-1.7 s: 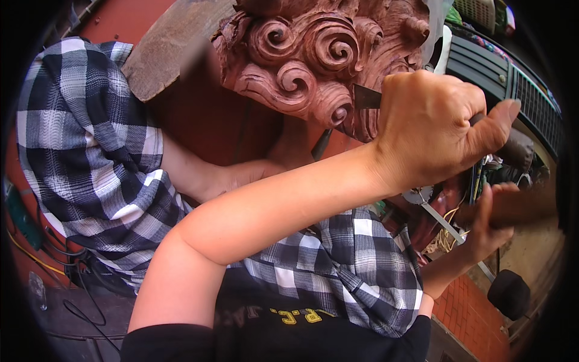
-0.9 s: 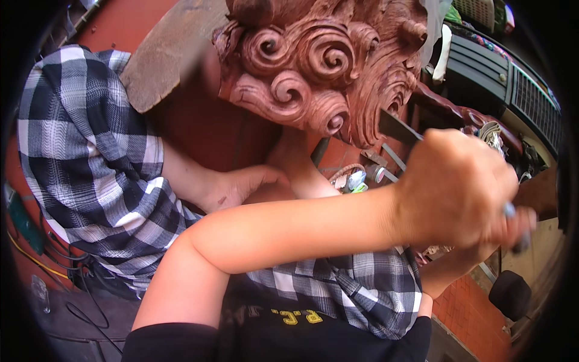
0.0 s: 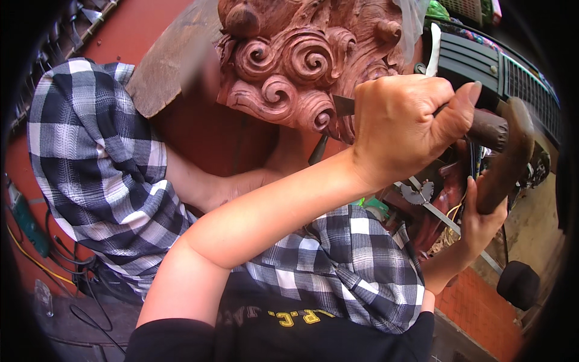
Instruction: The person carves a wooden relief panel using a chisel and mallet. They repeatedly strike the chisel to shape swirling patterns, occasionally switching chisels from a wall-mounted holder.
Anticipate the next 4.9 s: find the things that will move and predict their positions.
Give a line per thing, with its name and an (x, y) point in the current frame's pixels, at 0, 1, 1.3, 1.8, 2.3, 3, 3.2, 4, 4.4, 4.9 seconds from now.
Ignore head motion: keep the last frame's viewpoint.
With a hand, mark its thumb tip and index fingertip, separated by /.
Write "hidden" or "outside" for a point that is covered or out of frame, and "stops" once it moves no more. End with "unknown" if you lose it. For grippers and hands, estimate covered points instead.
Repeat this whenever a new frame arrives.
wooden mallet: (507, 163) (447, 207) (450, 223) (424, 273) (424, 269) (392, 218) (412, 236) (426, 269) (436, 251) (426, 245)
wide flat chisel: (346, 106) (355, 114) (353, 107) (352, 102) (348, 98) (339, 104) (325, 145) (347, 105) (342, 97) (342, 96)
left hand: (474, 93)/(444, 114) (422, 228)/(397, 193) (427, 224)/(399, 191) (425, 211)/(384, 182) (412, 199)/(384, 176) (387, 218)/(361, 191) (389, 285)/(365, 241) (427, 212)/(393, 189) (428, 191)/(385, 173) (410, 189)/(377, 173)
right hand: (474, 179)/(485, 175) (405, 206)/(420, 206) (399, 208)/(413, 208) (383, 201)/(399, 203) (383, 200)/(402, 207) (369, 190)/(381, 191) (370, 199)/(389, 199) (382, 202)/(397, 203) (391, 211)/(404, 210) (392, 200)/(400, 193)

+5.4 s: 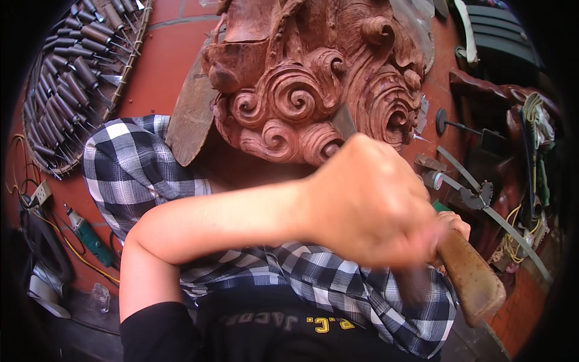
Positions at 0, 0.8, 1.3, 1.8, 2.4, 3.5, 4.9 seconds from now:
wooden mallet: (468, 271) (461, 289) (448, 271) (519, 208) (520, 145) (531, 166) (524, 130)
wide flat chisel: (346, 125) (352, 125) (348, 120) (398, 165) (376, 116) (359, 108) (506, 272)
left hand: (430, 242)/(389, 225) (435, 228)/(403, 214) (417, 214)/(393, 200) (473, 286)/(462, 240) (497, 82)/(469, 56) (463, 25)/outside (479, 283)/(516, 247)
right hand: (425, 225)/(444, 224) (429, 224)/(445, 231) (435, 213)/(448, 221) (468, 197)/(482, 192) (491, 153)/(496, 142) (526, 131)/(531, 103) (492, 158)/(499, 145)

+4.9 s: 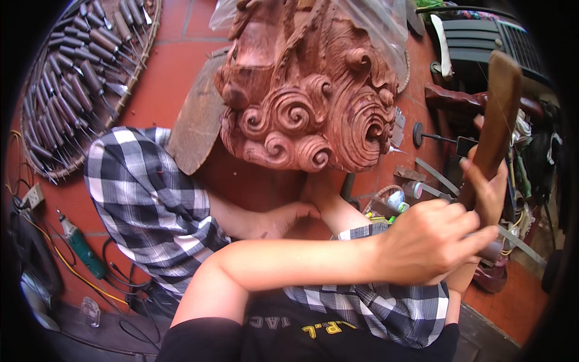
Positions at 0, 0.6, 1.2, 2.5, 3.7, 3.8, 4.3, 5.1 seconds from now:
wooden mallet: (493, 131) (443, 189) (440, 222) (387, 215) (455, 288) (445, 277) (440, 268) (458, 249)
wide flat chisel: (489, 249) (359, 183) (337, 141) (337, 210) (349, 142) (348, 138) (344, 133) (342, 126)
left hand: (466, 264)/(493, 225) (437, 264)/(421, 231) (415, 218)/(390, 200) (404, 277)/(420, 250) (423, 238)/(406, 219) (424, 233)/(408, 217) (421, 218)/(393, 205) (425, 200)/(392, 194)
right hand: (465, 160)/(471, 148) (393, 220)/(406, 208) (392, 222)/(407, 212) (354, 206)/(369, 195) (415, 239)/(434, 232) (415, 225)/(431, 224) (419, 219)/(428, 221) (418, 213)/(424, 217)

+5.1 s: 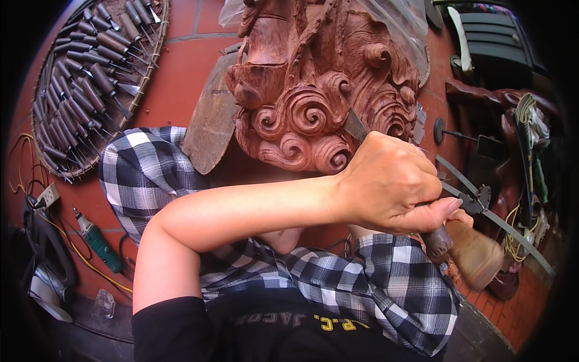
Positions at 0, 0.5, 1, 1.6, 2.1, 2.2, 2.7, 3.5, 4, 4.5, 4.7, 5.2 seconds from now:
wooden mallet: (472, 252) (474, 249) (455, 286) (454, 251) (455, 251) (456, 250) (455, 261) (492, 216) (492, 196) (470, 226) (470, 228) (474, 261)
wide flat chisel: (358, 127) (369, 142) (360, 136) (350, 130) (364, 145) (361, 138) (360, 129) (358, 121) (359, 120) (382, 178) (371, 143) (354, 120)
left hand: (442, 207)/(409, 199) (437, 252)/(416, 228) (434, 231)/(414, 217) (426, 216)/(395, 205) (428, 248)/(412, 227) (429, 233)/(412, 217) (439, 208)/(415, 203) (466, 154)/(438, 169) (469, 139)/(436, 160) (450, 281)/(436, 243) (458, 236)/(431, 206) (458, 165)/(423, 173)
right hand: (435, 213)/(440, 217) (424, 215)/(440, 215) (425, 223)/(440, 224) (429, 214)/(439, 216) (412, 218)/(429, 217) (411, 220)/(430, 216) (429, 218)/(445, 219) (451, 210)/(467, 201) (450, 199)/(456, 197) (423, 218)/(437, 217) (418, 219)/(433, 215) (436, 221)/(448, 217)

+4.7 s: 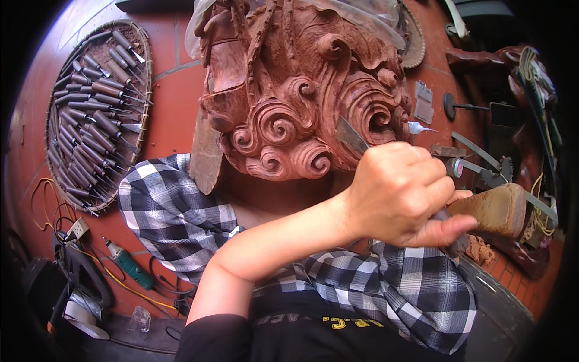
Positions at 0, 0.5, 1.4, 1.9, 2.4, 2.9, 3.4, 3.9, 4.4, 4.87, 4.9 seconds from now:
wooden mallet: (489, 211) (496, 249) (457, 215) (416, 190) (425, 171) (426, 174) (425, 177) (425, 171) (427, 169) (420, 177) (421, 179)
wide flat chisel: (353, 138) (324, 121) (283, 237) (236, 225) (103, 127) hidden hidden hidden hidden hidden hidden
left hand: (465, 228)/(430, 197) (447, 146)/(412, 163) (361, 276)/(352, 258) (308, 284)/(318, 256) (94, 106)/(89, 124) (127, 108)/(127, 121) (110, 112)/(118, 120) (90, 179)/(92, 178) (92, 195)/(92, 193) (94, 169)/(95, 174) (91, 167)/(93, 173)
right hand: (432, 208)/(447, 202) (451, 207)/(464, 201) (403, 217)/(420, 204) (378, 185)/(389, 170) (393, 169)/(401, 158) (395, 171)/(403, 160) (389, 173)/(397, 161) (396, 175)/(403, 155) (395, 176)/(400, 154) (382, 182)/(390, 164) (382, 183)/(389, 165)

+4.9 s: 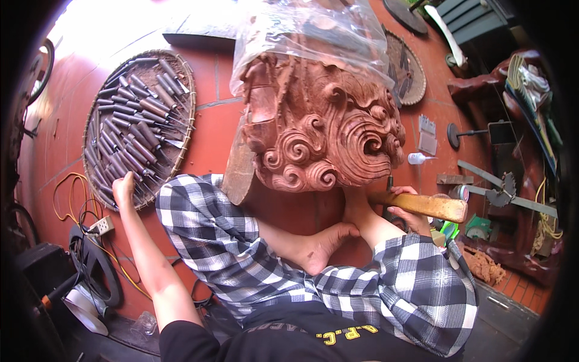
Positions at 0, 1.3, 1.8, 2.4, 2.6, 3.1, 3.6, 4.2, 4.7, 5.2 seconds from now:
wooden mallet: (425, 205) (394, 257) (406, 246) (421, 251) (422, 251) (428, 250) (432, 251) (419, 252) (412, 258) (418, 250)
narrow gouge chisel: (129, 182) (335, 175) (331, 174) (331, 168) (334, 166) (335, 162) (334, 158) (343, 178) (338, 172) (335, 167)
left hand: (129, 174)/(129, 180) (360, 247)/(346, 232) (357, 244)/(342, 232) (362, 243)/(348, 231) (366, 242)/(353, 229) (371, 239)/(353, 225) (371, 236)/(359, 222) (370, 262)/(353, 242) (361, 252)/(343, 234) (364, 248)/(352, 231)
right hand: (390, 210)/(396, 194) (395, 238)/(412, 231) (414, 214)/(426, 226) (426, 213)/(437, 225) (431, 207)/(440, 219) (431, 206)/(443, 215) (432, 203)/(444, 211) (424, 210)/(438, 217) (414, 219)/(428, 228) (424, 208)/(436, 218)

